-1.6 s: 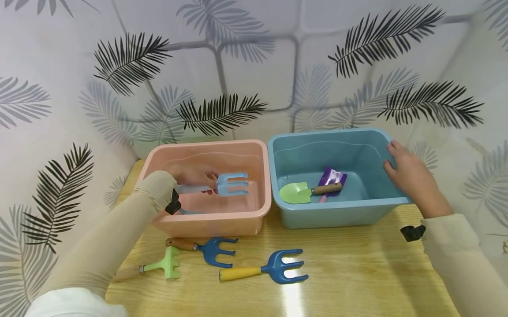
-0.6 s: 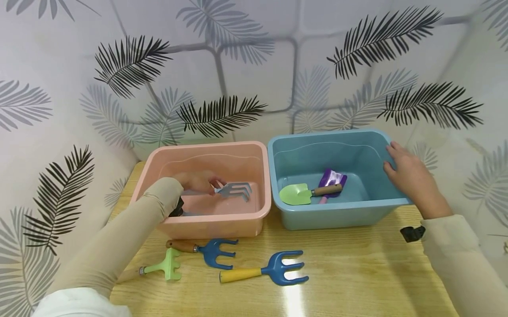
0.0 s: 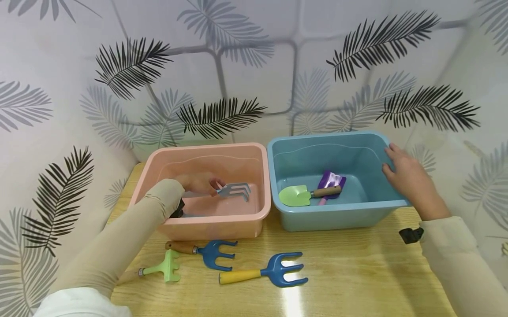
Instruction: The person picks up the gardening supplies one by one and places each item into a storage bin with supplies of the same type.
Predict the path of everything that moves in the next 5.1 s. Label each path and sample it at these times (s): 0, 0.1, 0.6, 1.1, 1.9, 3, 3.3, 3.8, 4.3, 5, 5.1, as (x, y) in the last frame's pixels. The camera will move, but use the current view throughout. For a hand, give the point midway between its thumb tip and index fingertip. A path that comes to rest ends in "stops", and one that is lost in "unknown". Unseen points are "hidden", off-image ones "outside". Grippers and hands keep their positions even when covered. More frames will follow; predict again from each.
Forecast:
light blue garden fork: (217, 191) (217, 191) (213, 217) stops
left hand: (225, 188) (225, 188) (225, 183) (219, 173) (230, 216) (262, 264) (263, 263) (263, 264) (264, 265) (269, 263) (270, 261)

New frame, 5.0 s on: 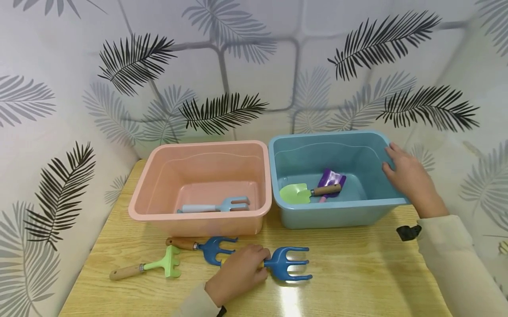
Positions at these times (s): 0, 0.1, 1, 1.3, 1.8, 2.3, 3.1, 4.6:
blue garden fork with yellow handle: (267, 263) (267, 261) (245, 224) (226, 203) (211, 173) (207, 159) (217, 173) (218, 193)
left hand: (268, 258) (269, 256) (246, 220) (230, 199) (214, 171) (213, 161) (214, 173) (218, 185)

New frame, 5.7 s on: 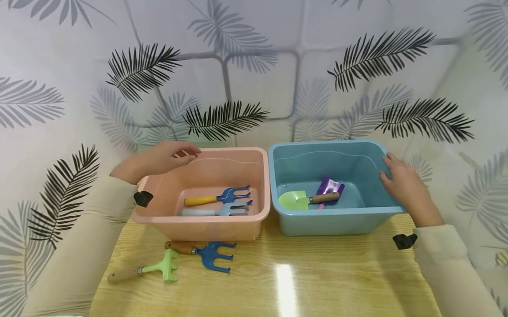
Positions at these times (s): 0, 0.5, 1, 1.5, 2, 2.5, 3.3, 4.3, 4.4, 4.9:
green rake with wooden handle: (144, 269) (144, 269) (144, 269) (144, 269) (150, 272) (154, 273) (169, 272) (177, 194) (177, 181) (197, 161)
left hand: (203, 158) (161, 170) (138, 217) (160, 257) (170, 265) (178, 267) (192, 265) (195, 195) (196, 183) (209, 164)

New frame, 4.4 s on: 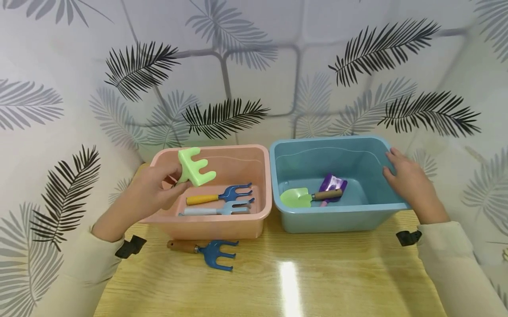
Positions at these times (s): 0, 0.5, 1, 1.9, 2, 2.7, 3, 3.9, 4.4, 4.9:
green rake with wooden handle: (176, 181) (196, 161) (213, 167) (221, 183) (222, 183) (224, 200) stops
left hand: (196, 183) (209, 163) (226, 167) (233, 181) (233, 182) (232, 186) (232, 185) (222, 176) (218, 233) (218, 247)

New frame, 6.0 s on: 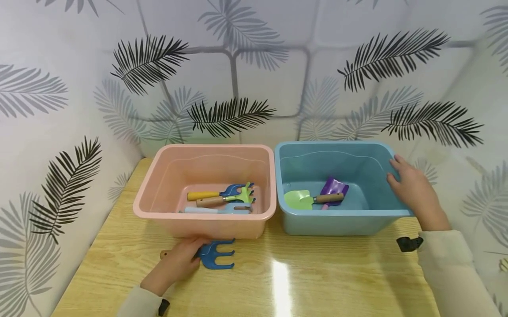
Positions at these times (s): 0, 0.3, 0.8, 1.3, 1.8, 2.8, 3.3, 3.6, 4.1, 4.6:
blue rake with wooden handle: (198, 253) (198, 255) (201, 260) (202, 263) (207, 262) (210, 222) (221, 192) (222, 182) (220, 174) (221, 183)
left hand: (211, 242) (212, 243) (215, 248) (217, 251) (224, 249) (226, 213) (234, 189) (233, 182) (233, 178) (231, 186)

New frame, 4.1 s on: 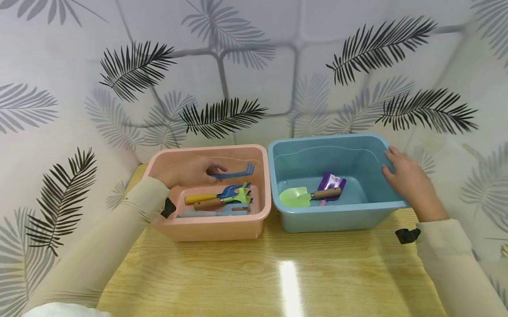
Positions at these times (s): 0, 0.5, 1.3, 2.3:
blue rake with wooden handle: (213, 176) (216, 185) (216, 205) (216, 205)
left hand: (227, 179) (226, 187) (222, 193) (200, 152)
right hand: (375, 159) (375, 159) (376, 159) (387, 150)

